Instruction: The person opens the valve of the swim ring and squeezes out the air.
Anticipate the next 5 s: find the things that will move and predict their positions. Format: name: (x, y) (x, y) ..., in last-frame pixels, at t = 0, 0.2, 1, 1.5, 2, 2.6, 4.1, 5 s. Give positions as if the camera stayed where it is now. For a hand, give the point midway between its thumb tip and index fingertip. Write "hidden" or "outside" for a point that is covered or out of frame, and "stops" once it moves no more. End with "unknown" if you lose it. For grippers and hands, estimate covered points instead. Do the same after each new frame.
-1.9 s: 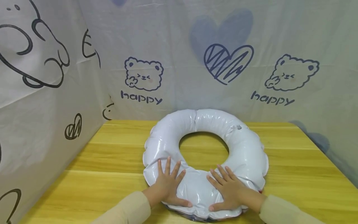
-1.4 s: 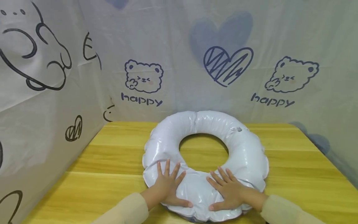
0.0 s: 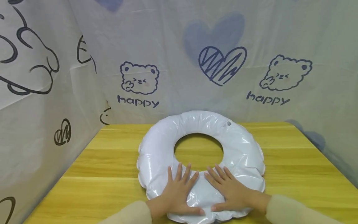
left hand: (199, 187) (199, 189) (199, 192) (196, 184) (191, 186) unknown
right hand: (205, 185) (205, 187) (203, 189) (210, 181) (213, 179) (212, 180) (211, 181) (205, 181)

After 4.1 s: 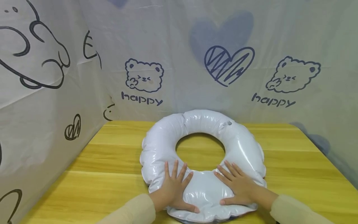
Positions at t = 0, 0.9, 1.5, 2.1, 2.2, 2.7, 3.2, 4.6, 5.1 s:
left hand: (193, 186) (185, 179) (199, 186) unknown

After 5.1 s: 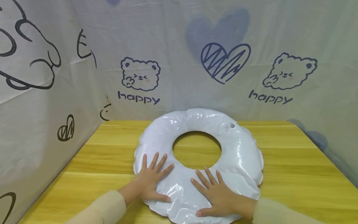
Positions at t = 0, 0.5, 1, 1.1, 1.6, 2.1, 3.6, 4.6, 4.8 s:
white inflatable swim ring: (198, 166) (197, 166) (196, 164) (196, 164) (196, 163) (197, 165) (206, 165) stops

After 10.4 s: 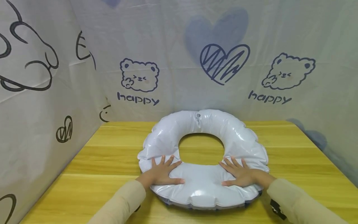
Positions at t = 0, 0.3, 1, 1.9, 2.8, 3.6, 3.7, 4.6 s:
right hand: (218, 169) (218, 169) (225, 162) (233, 147) (203, 176) (199, 187) unknown

